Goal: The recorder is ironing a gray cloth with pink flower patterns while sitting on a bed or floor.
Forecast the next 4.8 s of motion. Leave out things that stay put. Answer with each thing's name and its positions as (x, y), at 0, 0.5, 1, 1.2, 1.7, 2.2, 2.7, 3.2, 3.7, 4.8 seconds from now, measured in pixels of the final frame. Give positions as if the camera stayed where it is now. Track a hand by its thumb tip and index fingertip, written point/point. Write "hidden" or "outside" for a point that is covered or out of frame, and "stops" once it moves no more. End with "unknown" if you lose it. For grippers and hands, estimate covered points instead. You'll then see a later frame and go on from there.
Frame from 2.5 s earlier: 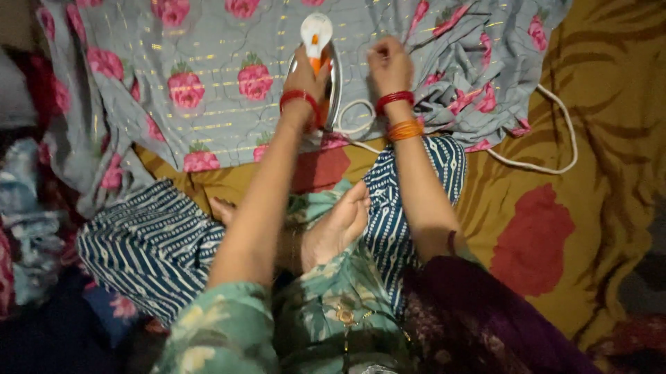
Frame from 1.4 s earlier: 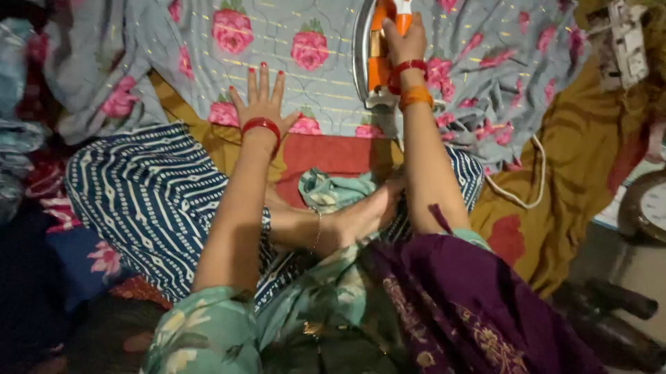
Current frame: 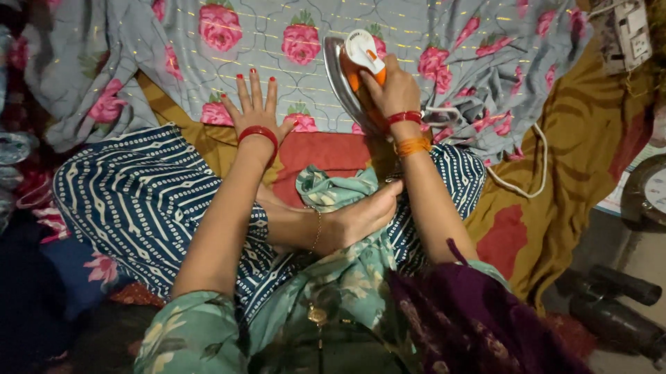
orange and white clothes iron: (365, 81) (364, 39) (324, 103) (320, 76) (299, 91) (293, 65) (280, 107) (270, 71) (263, 132) (252, 112)
left hand: (295, 122)/(272, 78) (293, 126)/(272, 78) (258, 125)/(221, 69) (258, 124)/(221, 70) (223, 94)/(214, 74) (200, 90)/(153, 69) (181, 84)/(180, 90) (167, 77)/(169, 73) (167, 84)/(175, 81) (166, 80)/(171, 78)
right hand: (361, 72)/(385, 67) (359, 24)/(381, 15) (320, 103)/(342, 91) (315, 73)/(337, 62) (299, 87)/(320, 74) (286, 60)/(306, 42) (276, 107)/(293, 87) (260, 66)/(280, 47) (255, 138)/(275, 116) (234, 119)/(261, 98)

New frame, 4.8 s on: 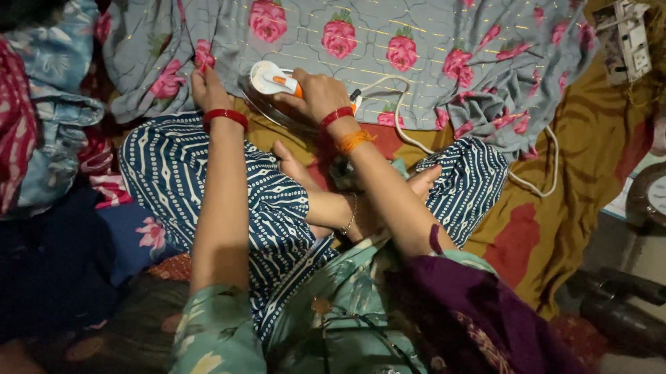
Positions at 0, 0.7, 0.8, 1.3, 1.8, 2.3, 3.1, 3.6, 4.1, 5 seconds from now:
orange and white clothes iron: (291, 96) (320, 106) (325, 92) (351, 70) (364, 59) (384, 59) (423, 37) (426, 37) (415, 69) (422, 79)
left hand: (208, 68)/(212, 67) (258, 71)/(247, 49) (283, 92)/(278, 70) (286, 99)/(285, 78) (290, 88)/(291, 73) (399, 59)/(382, 41) (436, 35)/(429, 15) (442, 31)/(429, 17) (430, 68)/(418, 54) (438, 74)/(427, 62)
right hand: (276, 100)/(299, 84) (309, 104)/(333, 97) (313, 90)/(338, 86) (341, 67)/(356, 61) (354, 37)/(371, 38) (413, 67)/(408, 66) unknown

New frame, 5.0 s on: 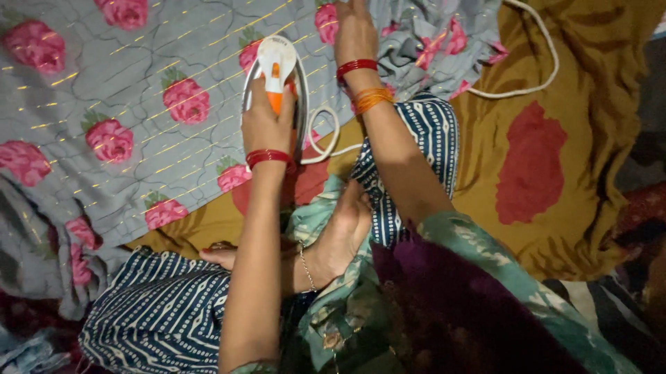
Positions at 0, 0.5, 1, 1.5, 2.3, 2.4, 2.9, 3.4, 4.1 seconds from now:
orange and white clothes iron: (275, 102) (270, 72) (273, 80) (270, 69) (299, 55) (294, 40) (301, 63) (289, 31) (276, 103)
left hand: (286, 86)/(268, 75) (280, 49)/(255, 39) (281, 54)/(256, 44) (229, 119)/(206, 105) (243, 168)/(196, 136) stops
right hand: (344, 17)/(339, 1) (351, 17)/(343, 3) (331, 12)/(335, 1) (257, 41)/(259, 31) (277, 32)/(300, 10) (275, 13)/outside (308, 56)/(312, 26) (291, 18)/outside (282, 98)/(277, 71)

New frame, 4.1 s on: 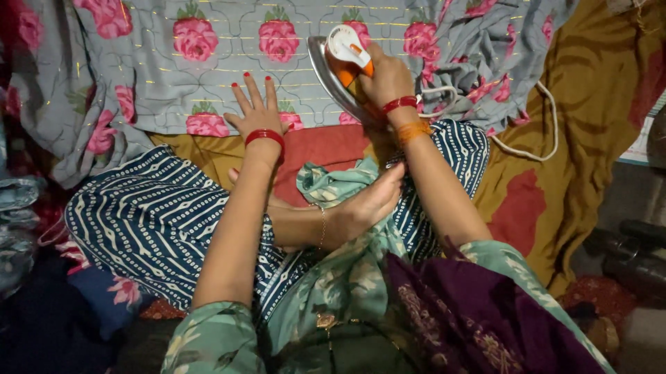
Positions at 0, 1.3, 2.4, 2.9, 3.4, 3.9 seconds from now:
orange and white clothes iron: (354, 77) (327, 37) (310, 74) (303, 40) (304, 43) (337, 98)
left hand: (290, 127)/(267, 77) (272, 125)/(246, 80) (275, 130)/(251, 87) (275, 133)/(252, 89) (275, 129)/(253, 94) (267, 134)/(257, 107)
right hand: (360, 76)/(370, 52) (336, 36)/(342, 9) (321, 74)/(324, 49) (314, 40)/(318, 17) (316, 41)/(316, 16) (349, 88)/(348, 78)

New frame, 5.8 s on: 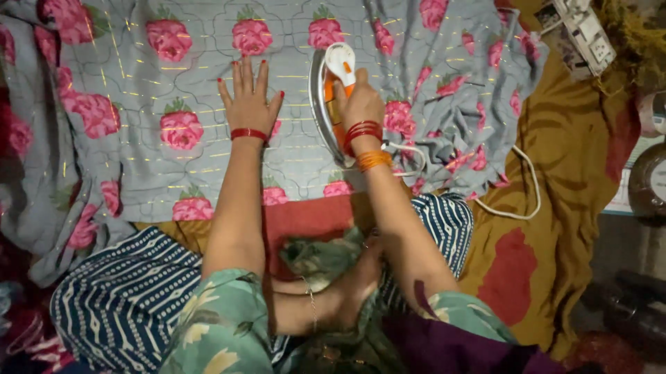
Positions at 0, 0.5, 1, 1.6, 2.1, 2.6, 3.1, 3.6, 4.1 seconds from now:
orange and white clothes iron: (341, 102) (342, 33) (318, 39) (299, 47) (279, 1) (276, 22) (265, 55) outside hidden
left hand: (282, 98)/(264, 64) (281, 97)/(257, 63) (279, 99)/(256, 66) (279, 98)/(253, 70) (278, 97)/(252, 68) (271, 104)/(238, 79) (269, 123)/(238, 97) stops
right hand: (336, 84)/(356, 79) (339, 16)/(360, 4) (301, 34)/(328, 17) (287, 43)/(313, 24) outside (259, 12)/(288, 2) (244, 48)/(271, 26) outside unknown

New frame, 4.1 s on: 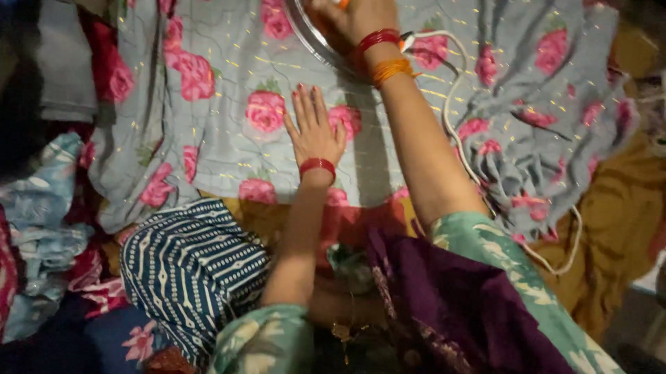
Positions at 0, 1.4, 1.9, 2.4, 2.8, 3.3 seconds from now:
orange and white clothes iron: hidden hidden hidden (356, 113) (372, 58) (391, 20)
left hand: (339, 123)/(314, 90) (319, 122)/(292, 91) (325, 125)/(299, 95) (312, 97)/(301, 65) (318, 98)/(302, 66) (318, 97)/(303, 65)

